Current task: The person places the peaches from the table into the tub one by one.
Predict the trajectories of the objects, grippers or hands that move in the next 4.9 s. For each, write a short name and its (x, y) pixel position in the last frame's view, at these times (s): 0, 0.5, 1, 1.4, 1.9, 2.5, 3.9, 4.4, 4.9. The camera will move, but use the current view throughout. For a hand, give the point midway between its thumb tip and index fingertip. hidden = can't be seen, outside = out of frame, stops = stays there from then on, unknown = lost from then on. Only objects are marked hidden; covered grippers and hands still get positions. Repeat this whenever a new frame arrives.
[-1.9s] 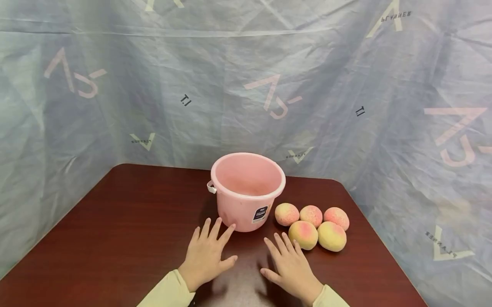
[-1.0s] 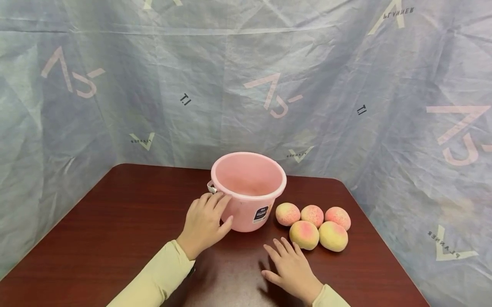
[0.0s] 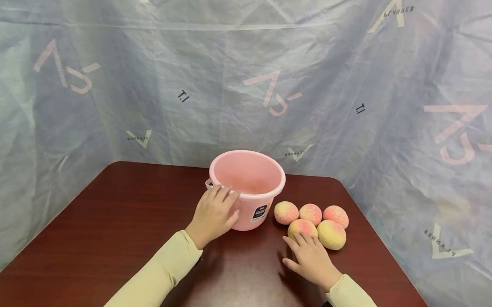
pink plastic tub: (247, 189) (247, 189) (247, 189) (248, 193) (248, 202) stops
yellow-pink peach: (303, 233) (303, 233) (303, 233) (303, 233) (303, 233) (301, 237) (302, 243) stops
left hand: (237, 202) (238, 199) (241, 197) (238, 203) (229, 213) (234, 216) (239, 216) stops
right hand: (285, 249) (291, 240) (296, 233) (295, 232) (294, 235) (294, 239) (295, 245) stops

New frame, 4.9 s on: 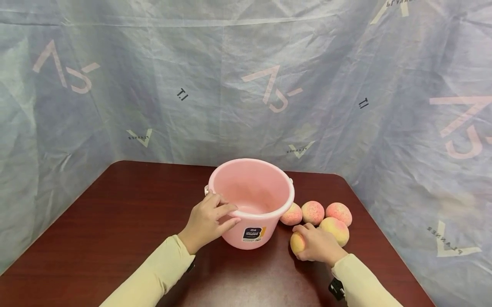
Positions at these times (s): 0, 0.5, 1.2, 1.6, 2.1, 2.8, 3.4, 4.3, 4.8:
yellow-pink peach: (304, 242) (304, 241) (303, 238) (303, 239) (302, 233) (304, 232) (305, 232) (306, 228) (307, 227)
right hand: (297, 243) (298, 242) (298, 240) (297, 241) (296, 236) (299, 233) (300, 233) (301, 229) (302, 228)

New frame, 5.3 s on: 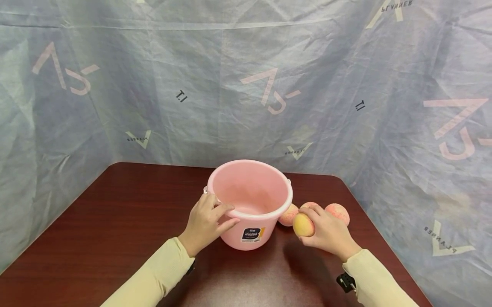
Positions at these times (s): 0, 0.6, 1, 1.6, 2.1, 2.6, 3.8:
yellow-pink peach: (307, 224) (309, 219) (309, 217) (311, 217) (309, 216) (308, 213) (305, 205)
right hand: (301, 226) (303, 218) (303, 217) (306, 218) (305, 217) (304, 213) (302, 205)

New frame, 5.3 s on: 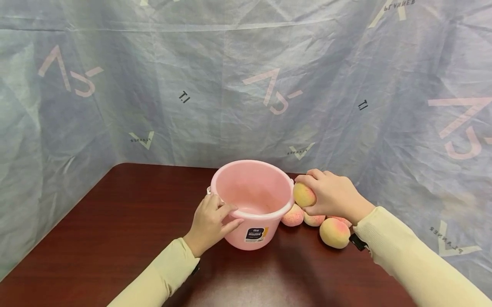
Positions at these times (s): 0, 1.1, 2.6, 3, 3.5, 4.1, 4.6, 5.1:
yellow-pink peach: (306, 194) (292, 192) (282, 189) (285, 191) (285, 191) (285, 190) (279, 189) (279, 189)
left hand: (239, 214) (239, 214) (240, 215) (240, 218) (243, 221) (248, 219) (245, 215) (236, 215)
right hand: (302, 195) (287, 193) (278, 190) (281, 192) (281, 192) (280, 191) (275, 190) (274, 190)

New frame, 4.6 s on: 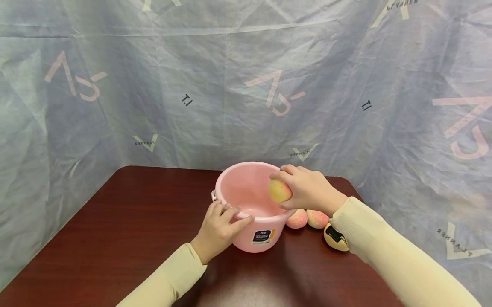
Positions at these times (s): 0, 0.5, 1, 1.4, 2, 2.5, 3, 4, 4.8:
yellow-pink peach: (282, 191) (283, 190) (282, 192) (282, 193) (275, 193) (273, 194) (271, 197) (271, 203) (266, 201)
left hand: (249, 218) (240, 217) (246, 224) (245, 227) stops
right hand: (278, 191) (278, 191) (277, 193) (277, 194) (272, 194) (269, 195) (268, 198) (267, 203) (263, 202)

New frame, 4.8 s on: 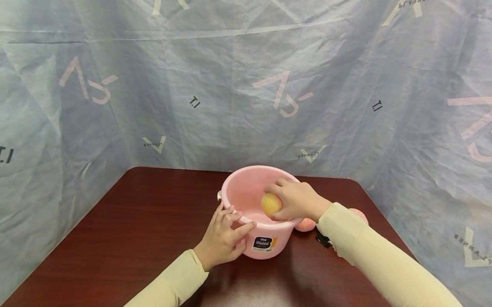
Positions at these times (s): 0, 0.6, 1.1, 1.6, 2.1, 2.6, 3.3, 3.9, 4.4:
yellow-pink peach: (273, 204) (252, 214) (252, 214) hidden hidden hidden hidden hidden hidden
right hand: (270, 205) (281, 197) (292, 196) (298, 196) (309, 195) (315, 197) (327, 202) (329, 207) (330, 214)

